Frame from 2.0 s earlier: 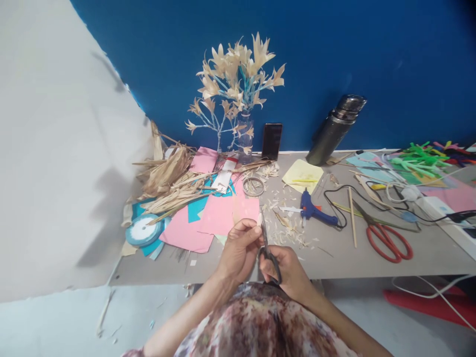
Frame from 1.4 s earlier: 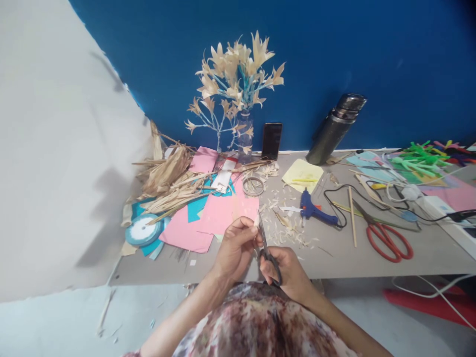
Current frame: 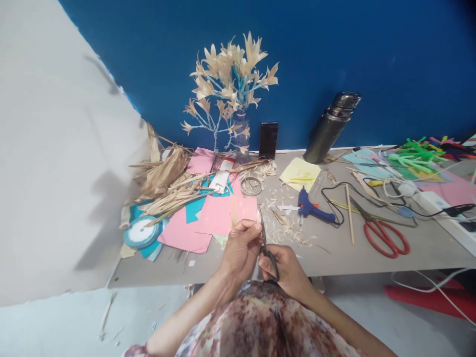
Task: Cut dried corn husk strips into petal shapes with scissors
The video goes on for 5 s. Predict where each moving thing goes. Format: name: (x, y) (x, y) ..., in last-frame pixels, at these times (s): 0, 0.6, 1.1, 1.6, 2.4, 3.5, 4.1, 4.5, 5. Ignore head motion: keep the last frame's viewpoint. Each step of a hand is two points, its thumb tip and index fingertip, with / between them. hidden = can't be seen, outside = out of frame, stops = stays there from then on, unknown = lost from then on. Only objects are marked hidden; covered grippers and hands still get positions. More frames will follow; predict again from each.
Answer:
black-handled scissors: (265, 249) (265, 250) (268, 253) (268, 253) (289, 231) (269, 248) (264, 254) stops
small corn husk piece: (259, 217) (259, 219) (259, 224) (259, 224) (265, 222) (247, 221) stops
left hand: (263, 226)/(256, 232) (262, 228)/(255, 234) (262, 233)/(254, 237) (261, 233)/(254, 237) (268, 230)/(261, 233) (251, 224)/(245, 229) (251, 224)/(247, 230) stops
right hand: (260, 261)/(266, 273) (263, 260)/(267, 276) (269, 265)/(270, 282) (267, 266)/(272, 283) (268, 239)/(272, 237) (262, 262)/(264, 263) (256, 270)/(267, 277) (259, 272)/(266, 277) (259, 268)/(269, 277)

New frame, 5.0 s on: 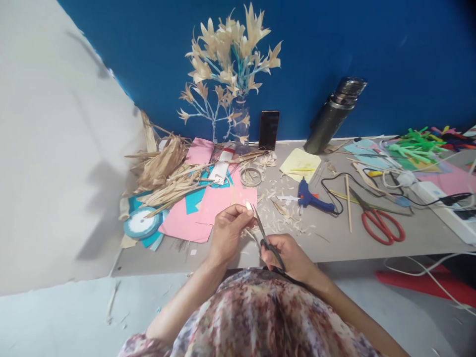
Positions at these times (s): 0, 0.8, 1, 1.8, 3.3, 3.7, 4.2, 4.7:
black-handled scissors: (265, 241) (264, 241) (264, 241) (290, 225) (267, 242) (268, 241) (296, 231) (301, 241)
small corn husk piece: (248, 207) (247, 206) (248, 206) (268, 220) (255, 209) (256, 209) (255, 211) (243, 185)
left hand: (252, 212)/(250, 219) (251, 210)/(249, 216) (252, 211)/(250, 217) (270, 225)/(265, 229) (259, 214)/(254, 222) (260, 215)/(254, 221) (260, 217)/(252, 217) (245, 191)/(241, 192)
right hand: (260, 255)/(269, 263) (256, 255)/(269, 264) (256, 254)/(267, 264) (271, 231)/(273, 229) (260, 254)/(268, 263) (265, 253)/(269, 264) (283, 237)/(287, 244) (285, 239)/(291, 244)

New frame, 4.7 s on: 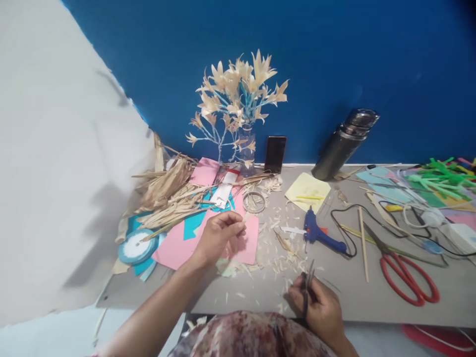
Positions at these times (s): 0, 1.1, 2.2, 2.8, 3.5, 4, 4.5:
black-handled scissors: (306, 290) hidden (305, 276) (299, 264) (304, 276) (290, 255) (289, 266)
small corn husk piece: (244, 218) (264, 177) hidden hidden hidden hidden hidden
long corn husk strip: (234, 230) (234, 230) (248, 245) (230, 257) (220, 252) (211, 248) (211, 248)
small corn husk piece: hidden hidden hidden hidden hidden (265, 265) (269, 282)
left hand: (246, 225)/(241, 226) (260, 180)/(262, 182) (246, 252)/(246, 256) (232, 259)/(227, 273) (232, 242)/(234, 248) (262, 274)/(257, 274) (270, 285)/(266, 290)

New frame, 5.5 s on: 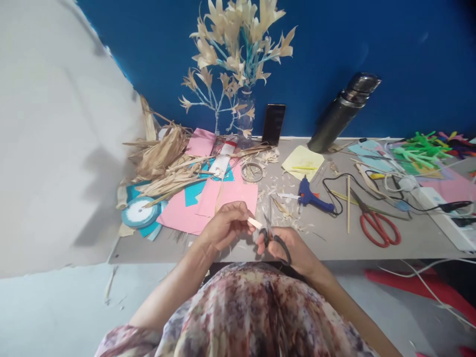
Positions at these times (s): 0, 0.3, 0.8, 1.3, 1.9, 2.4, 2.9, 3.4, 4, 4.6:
black-handled scissors: (269, 234) (267, 244) (266, 243) (266, 243) (267, 245) (271, 224) stops
small corn husk piece: (254, 222) (252, 216) (251, 218) (250, 218) (251, 220) (259, 211) (268, 206) stops
left hand: (251, 219)/(246, 220) (247, 214)/(241, 213) (247, 215)/(242, 214) (247, 214)/(242, 213) (247, 215)/(242, 216) (261, 207)/(257, 214) (270, 215)/(265, 222) stops
right hand: (265, 243)/(260, 247) (265, 261)/(261, 263) (262, 259)/(267, 268) (262, 259)/(268, 268) (262, 258)/(271, 268) (269, 231)/(260, 244) (268, 231)/(262, 244) (269, 231)/(267, 248) (267, 231)/(270, 253) (266, 232)/(270, 254)

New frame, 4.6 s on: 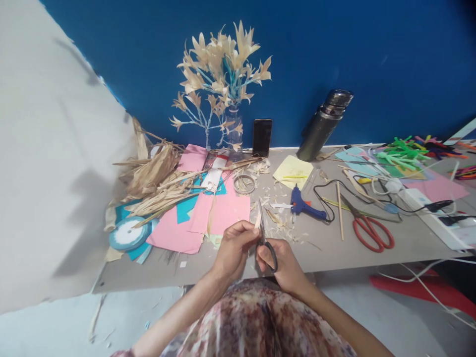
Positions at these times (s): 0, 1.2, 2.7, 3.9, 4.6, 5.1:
black-handled scissors: (264, 241) (283, 233) (259, 254) (283, 234) (284, 233) (285, 230)
small corn husk piece: (258, 220) (264, 231) (241, 219) (256, 231) (257, 229) (262, 226)
left hand: (260, 231)/(255, 236) (269, 245)/(261, 238) (246, 226)/(242, 232) (258, 234)/(255, 240) (261, 232)/(257, 235) (264, 230)/(260, 234)
right hand: (258, 247)/(264, 270) (267, 240)/(268, 236) (247, 273)/(261, 273) (263, 241)/(266, 238) (265, 242)/(268, 239) (264, 237)/(269, 237)

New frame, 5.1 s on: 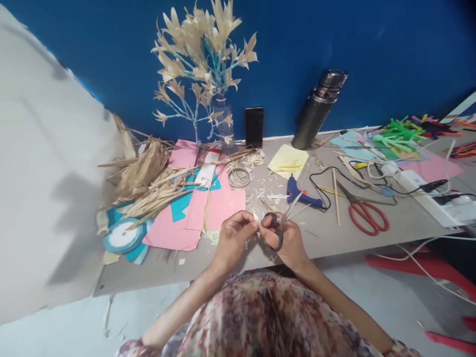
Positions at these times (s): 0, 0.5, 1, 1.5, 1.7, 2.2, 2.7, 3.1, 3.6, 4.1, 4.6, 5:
black-handled scissors: (280, 222) (259, 239) (258, 244) (258, 244) (258, 244) (258, 244) (260, 239) (280, 224) (282, 225) (281, 230) (278, 217) (276, 204)
small corn husk piece: (257, 219) (249, 226) (246, 228) (246, 228) (246, 227) (247, 225) (252, 226) (255, 226) (260, 226) (259, 230) (258, 218) (253, 203)
left hand: (259, 223)/(255, 228) (251, 225)/(249, 228) (248, 229)/(245, 233) (247, 230)/(244, 233) (247, 231)/(243, 233) (249, 229)/(245, 233) (255, 229)/(252, 233) (255, 230)/(255, 234) (258, 230)/(259, 234) (263, 231)/(258, 234) (256, 214)/(253, 219) (254, 203)/(252, 209)
right hand: (259, 230)/(264, 230) (255, 252)/(264, 264) (252, 258)/(263, 268) (251, 258)/(264, 268) (251, 260)/(264, 268) (251, 259)/(264, 268) (255, 252)/(263, 262) (260, 233)/(263, 231) (262, 231)/(266, 228) (262, 235)/(265, 233) (256, 222)/(261, 219) (251, 207)/(261, 206)

